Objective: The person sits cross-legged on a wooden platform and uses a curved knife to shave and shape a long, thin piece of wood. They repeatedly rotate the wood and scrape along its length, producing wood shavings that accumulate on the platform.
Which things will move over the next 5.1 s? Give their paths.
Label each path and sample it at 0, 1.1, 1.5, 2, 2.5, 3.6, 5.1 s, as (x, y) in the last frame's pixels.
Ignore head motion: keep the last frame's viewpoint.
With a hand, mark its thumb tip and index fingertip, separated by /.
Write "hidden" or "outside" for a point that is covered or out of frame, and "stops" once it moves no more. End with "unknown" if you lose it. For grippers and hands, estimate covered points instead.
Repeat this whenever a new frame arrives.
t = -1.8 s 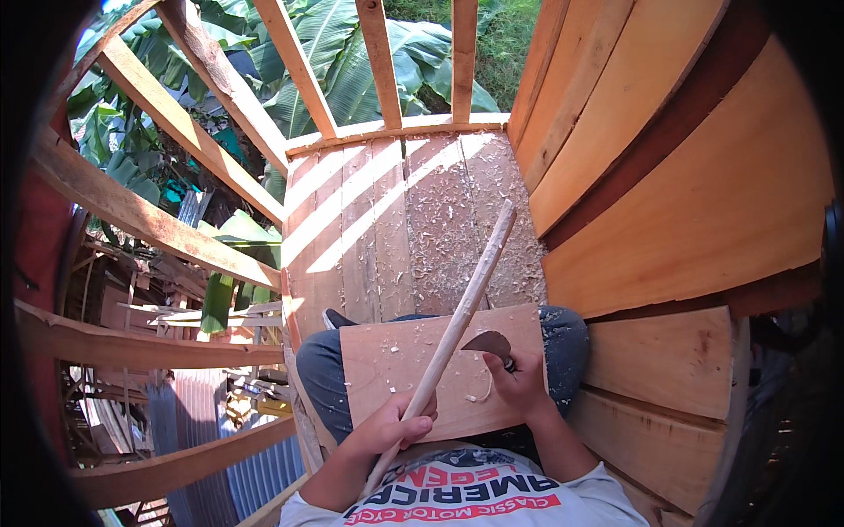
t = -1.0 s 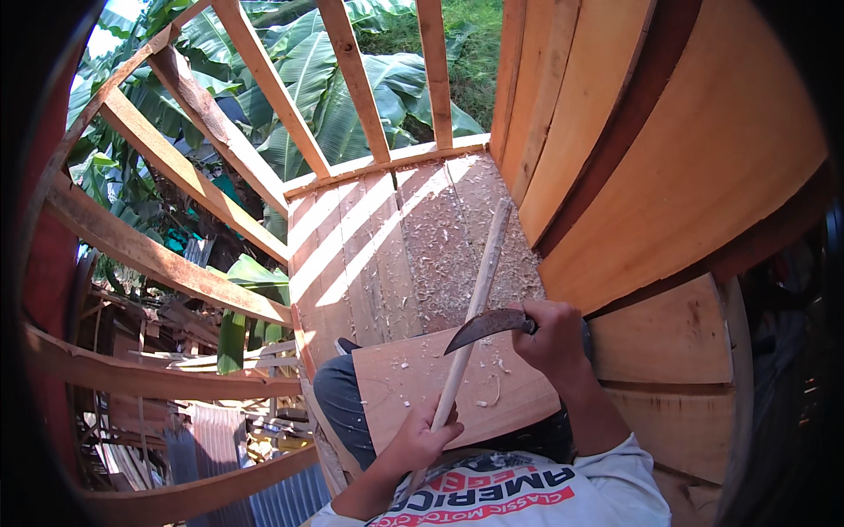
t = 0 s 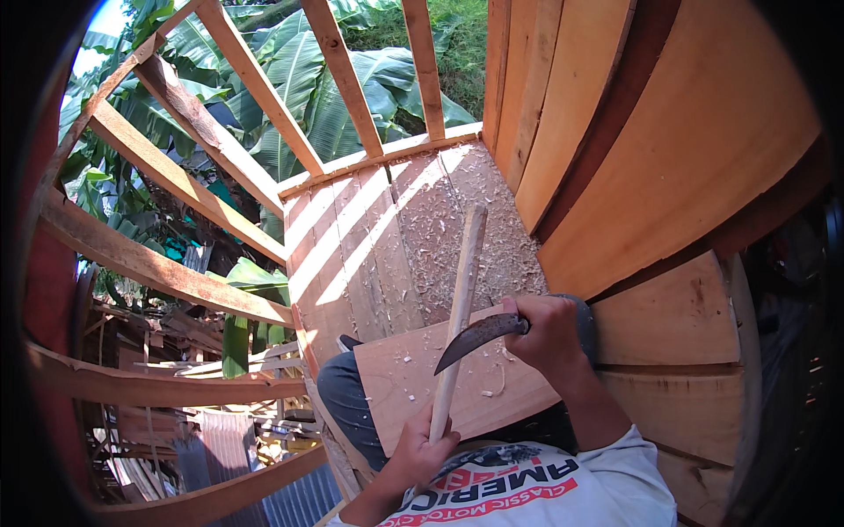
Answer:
long thin piece of wood: (456, 336) (492, 363) (464, 345) (484, 358) (488, 357) (414, 390) (447, 432)
curved knife with dark handle: (494, 327) (586, 235) (508, 318) (541, 289) (534, 292) (477, 349) (532, 335)
left hand: (455, 435)/(443, 428) (467, 450)/(466, 418) (456, 441)/(446, 433) (464, 456)/(459, 446) (464, 455)/(459, 442) (411, 438)/(410, 438) (431, 480)/(439, 478)
right hand: (504, 303)/(518, 320) (575, 251)/(580, 271) (518, 310)/(523, 316) (552, 271)/(562, 285) (527, 289)/(535, 301) (499, 367)/(506, 363) (528, 375)/(544, 369)

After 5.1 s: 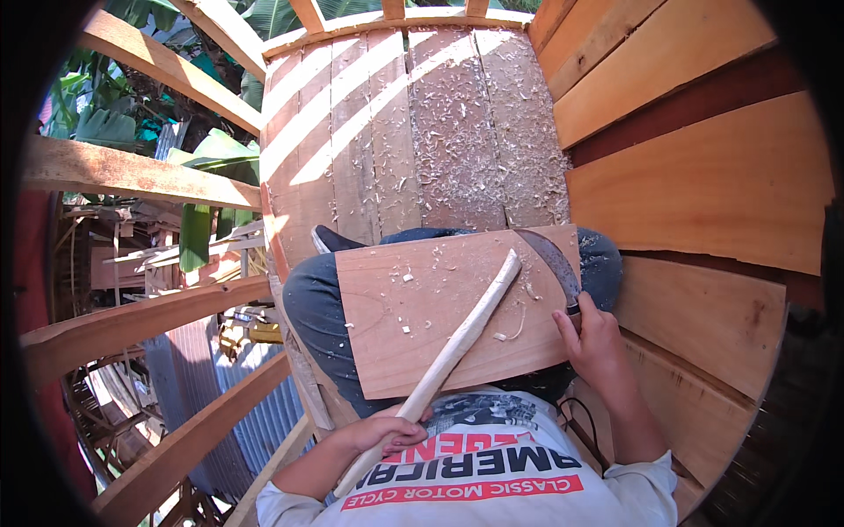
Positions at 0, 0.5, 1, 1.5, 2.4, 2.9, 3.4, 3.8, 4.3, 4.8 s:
curved knife with dark handle: (564, 277) (502, 325) (501, 333) (497, 350) (510, 317) (519, 310) (520, 306) (517, 304) (501, 331) (519, 305)
right hand: (550, 323)/(567, 320) (529, 352)/(535, 338) (525, 360)/(537, 358) (522, 367)/(535, 361) (522, 352)/(536, 353) (535, 339)/(546, 341) (542, 346)/(534, 349) (539, 340)/(536, 336) (526, 365)/(517, 374) (530, 354)/(518, 370)

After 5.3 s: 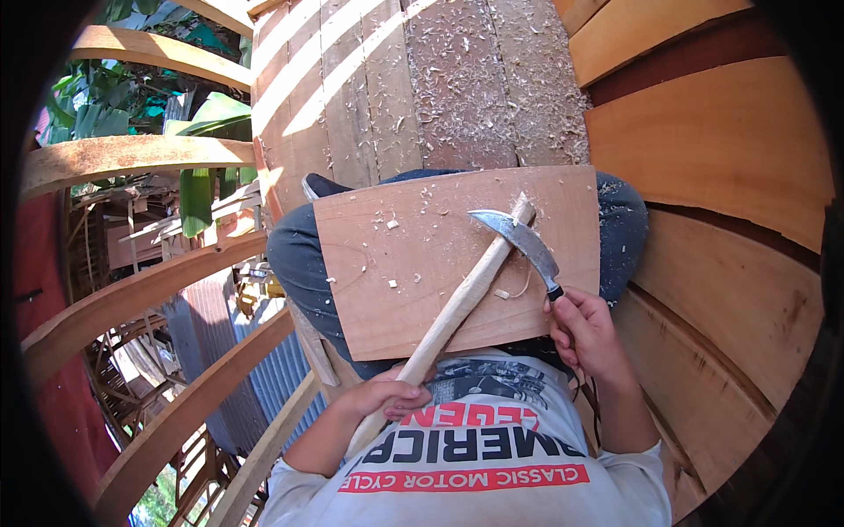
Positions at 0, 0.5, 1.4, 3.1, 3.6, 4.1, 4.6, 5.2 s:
long thin piece of wood: (446, 325) (446, 328) (444, 324) (532, 286) (519, 235) (517, 280) (506, 238) (400, 206)
curved knife with dark handle: (534, 249) (561, 242) (519, 277) (624, 254) (528, 301) (721, 214) (533, 286) (542, 262)
left hand: (417, 390)/(426, 385) (416, 397)/(426, 386) (414, 392)/(424, 384) (478, 379)/(441, 345) (462, 356)/(421, 320) (464, 376)/(431, 345) (464, 357)/(424, 322) (420, 335)/(387, 303)
right hand: (546, 311)/(536, 329) (569, 292)/(557, 309) (541, 311)/(537, 322) (611, 286)/(622, 267) (523, 322)/(573, 298) (702, 227)/(686, 251) (527, 308)/(584, 292) (540, 281)/(575, 283)

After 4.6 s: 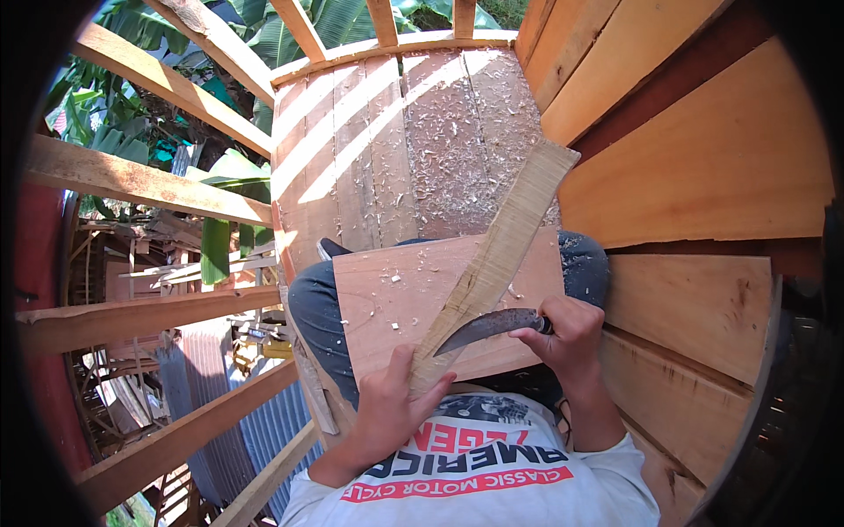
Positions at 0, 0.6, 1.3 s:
long thin piece of wood: (484, 283) (402, 261) (351, 282)
curved knife with dark handle: (508, 320) (515, 302) (625, 292)
left hand: (454, 379)/(421, 351) (418, 363)/(390, 339) (383, 289)/(380, 254)
right hand: (503, 336)/(551, 323) (513, 316)/(545, 318) (584, 310)/(572, 329)

